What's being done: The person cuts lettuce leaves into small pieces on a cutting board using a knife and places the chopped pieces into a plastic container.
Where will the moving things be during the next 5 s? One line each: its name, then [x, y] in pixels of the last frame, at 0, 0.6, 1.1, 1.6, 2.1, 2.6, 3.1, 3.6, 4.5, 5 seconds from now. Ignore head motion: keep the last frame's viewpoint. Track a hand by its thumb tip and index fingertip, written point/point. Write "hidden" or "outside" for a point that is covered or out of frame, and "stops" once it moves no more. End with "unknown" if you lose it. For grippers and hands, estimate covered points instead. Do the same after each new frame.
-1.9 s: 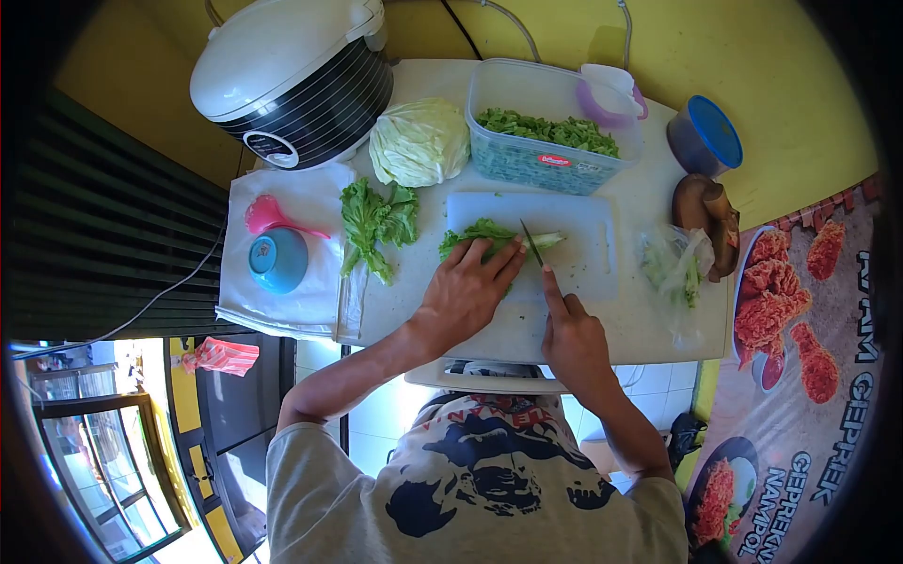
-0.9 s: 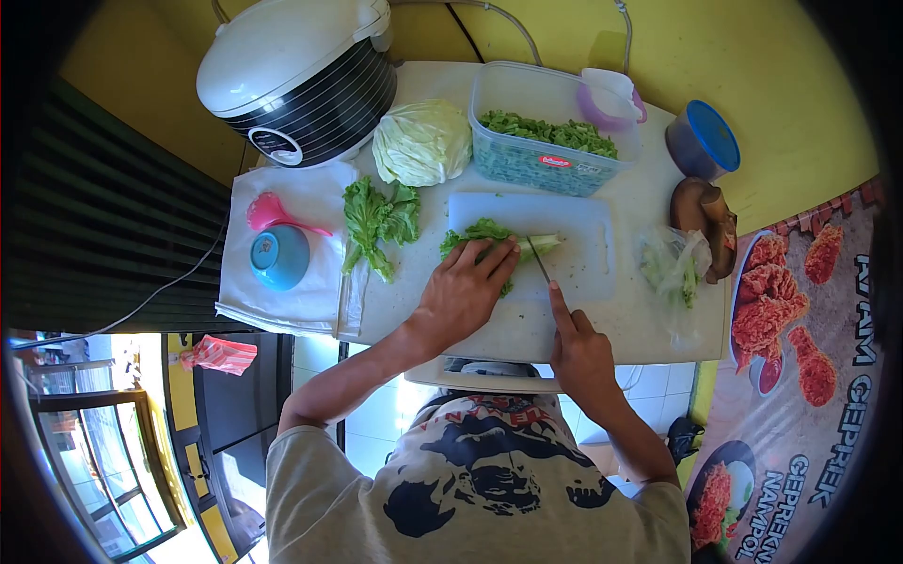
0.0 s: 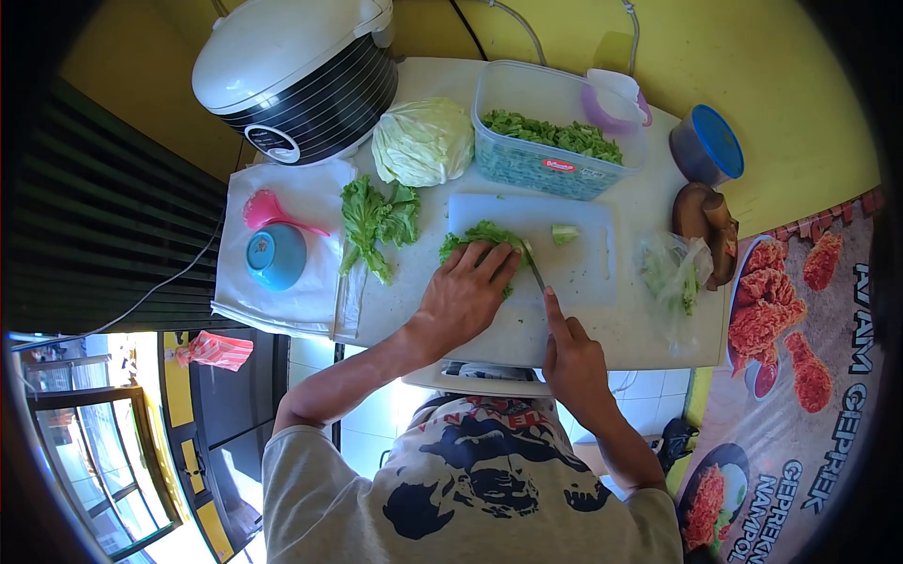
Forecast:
black-handled kitchen knife: [536, 272] [537, 272] [566, 232] [597, 249] [692, 284] [533, 250] [558, 211] [560, 230] [564, 243] [580, 235]
green lettuce leaves: [484, 235] [484, 236] [485, 238] [486, 238] [488, 238] [484, 244] [485, 241] [487, 242] [513, 273] [513, 280]
left hand: [491, 290]/[516, 254] [492, 289]/[516, 256] [490, 290]/[516, 256] [488, 288]/[516, 255] [487, 289]/[515, 255] [489, 293]/[509, 258] [486, 293]/[510, 259] [488, 294]/[510, 259] [515, 273]/[513, 256] [512, 281]/[509, 261]
right hand: [551, 342]/[550, 289] [554, 343]/[550, 290] [585, 271]/[585, 228] [612, 283]/[619, 268] [691, 307]/[696, 308] [562, 272]/[558, 250] [578, 240]/[578, 219] [555, 255]/[559, 245] [541, 266]/[544, 246] [535, 274]/[544, 268]

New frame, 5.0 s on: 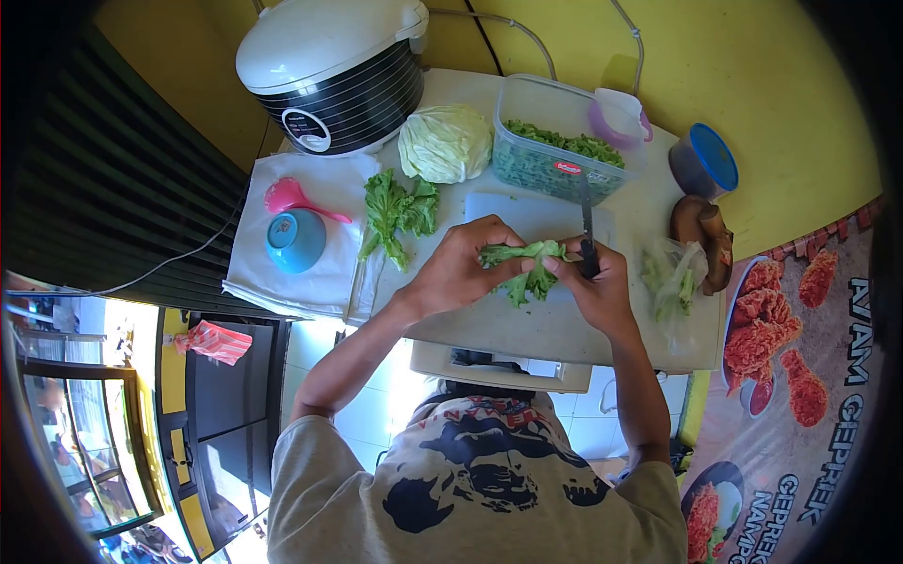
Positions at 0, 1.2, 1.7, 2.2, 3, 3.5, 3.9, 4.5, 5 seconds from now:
black-handled kitchen knife: [587, 228] [566, 237] [552, 216] [566, 255] [520, 253] [517, 245] [514, 240] [505, 225] [527, 265]
green lettuce leaves: [525, 266] [512, 245] stops
left hand: [525, 267]/[522, 249] [488, 235]/[496, 208] [507, 274]/[519, 249] [507, 274]/[516, 241] [506, 278]/[503, 242] stops
right hand: [545, 262]/[553, 259] [547, 251]/[557, 250] [537, 242]/[544, 236] [566, 280]/[565, 246] [542, 310]/[535, 262] [535, 313]/[532, 256] [536, 311]/[530, 252] [526, 293]/[521, 235] [551, 333]/[544, 280]

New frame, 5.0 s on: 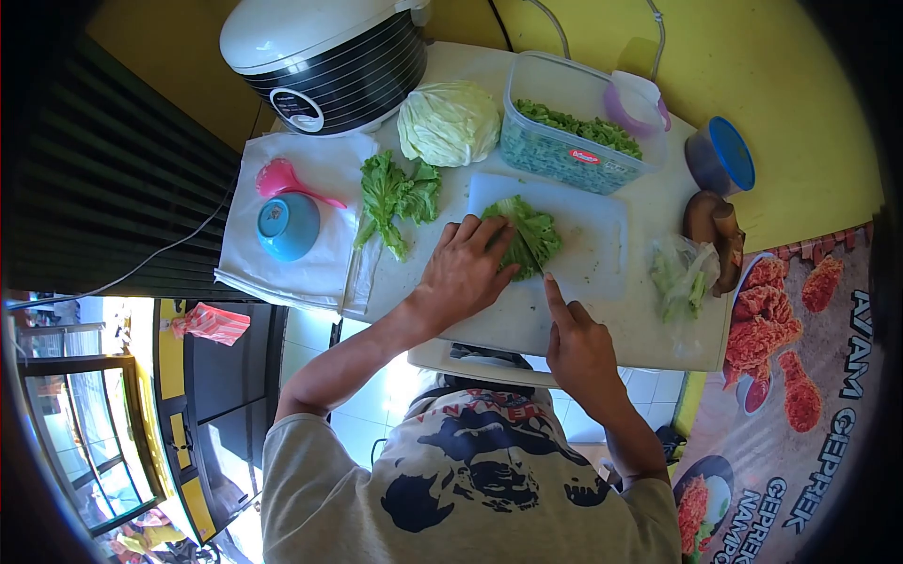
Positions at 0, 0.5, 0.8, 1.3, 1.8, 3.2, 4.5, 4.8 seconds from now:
black-handled kitchen knife: [533, 258] [587, 275] [547, 210] [587, 216] [571, 223] [539, 212] [535, 255] [535, 255]
green lettuce leaves: [522, 234] [523, 236] [518, 236] [520, 269] [515, 283] [496, 245] hidden [504, 230]
left hand: [509, 269]/[508, 229] [504, 235]/[502, 203] [495, 227]/[499, 197] [538, 251]/[535, 235] [533, 262]/[537, 216] [507, 216]/[499, 192] unknown
right hand: [555, 331]/[551, 276] [597, 320]/[601, 275] [550, 242]/[559, 224] [570, 258]/[589, 216] [542, 258]/[544, 248] [540, 238]/[549, 215] [557, 312]/[552, 269] [558, 312]/[553, 269]

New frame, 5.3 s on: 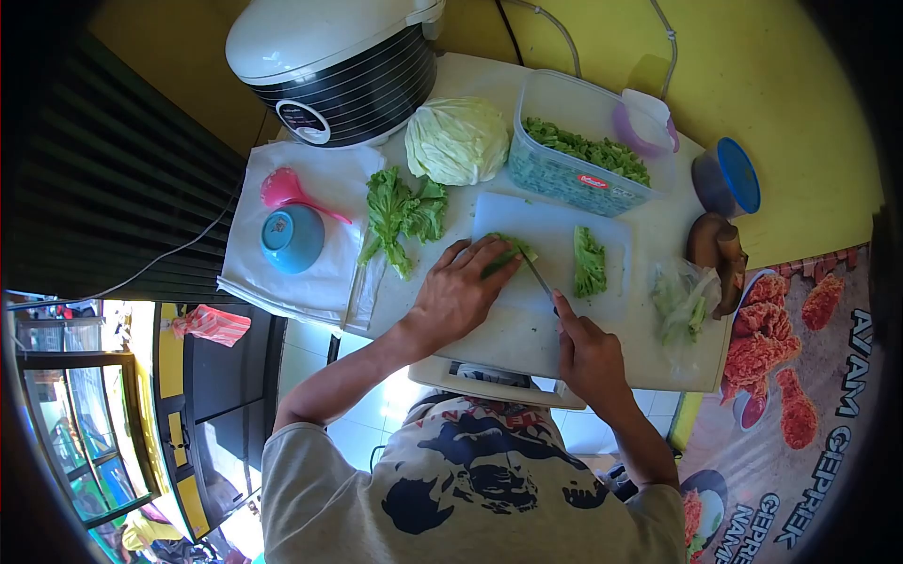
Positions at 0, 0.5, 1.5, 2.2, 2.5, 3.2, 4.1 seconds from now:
black-handled kitchen knife: [540, 279] [534, 270] [552, 264] [550, 231] [546, 225] [540, 272] [528, 263]
green lettuce leaves: [506, 251] [506, 255] [500, 266] [503, 270] [509, 272] [511, 249] [509, 246]
left hand: [494, 284]/[517, 259] [494, 283]/[518, 258] [498, 253]/[499, 228] [509, 259]/[509, 245] [522, 252]/[525, 229] [508, 299]/[518, 268] [500, 297]/[518, 266]
right hand: [562, 333]/[557, 291] [558, 330]/[554, 288] [565, 309]/[571, 286] [537, 277]/[545, 256] [529, 273]/[539, 251] [558, 330]/[558, 282] [549, 324]/[543, 272]

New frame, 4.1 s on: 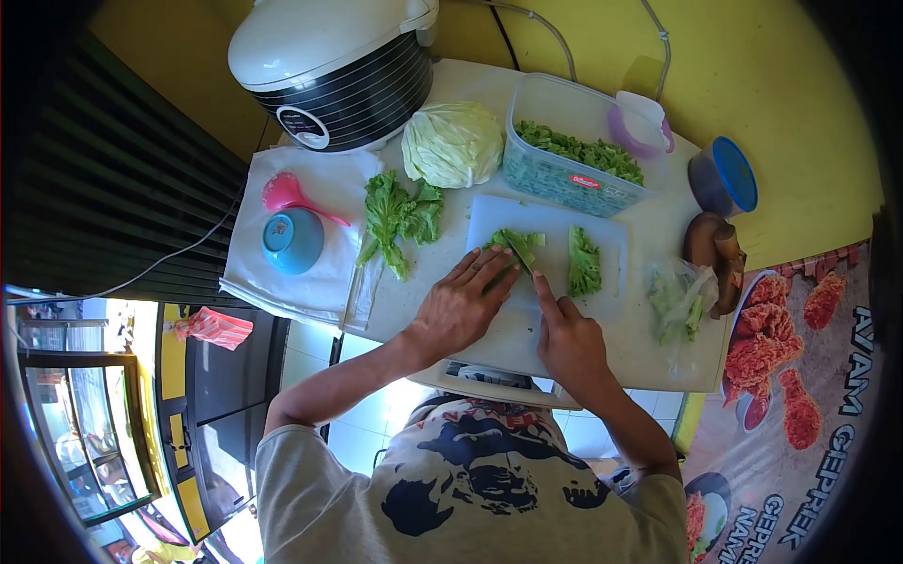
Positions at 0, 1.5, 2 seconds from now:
black-handled kitchen knife: [523, 264] [527, 292] [523, 284]
right hand: [545, 324]/[538, 272] [549, 345]/[546, 301] [545, 338]/[539, 293]

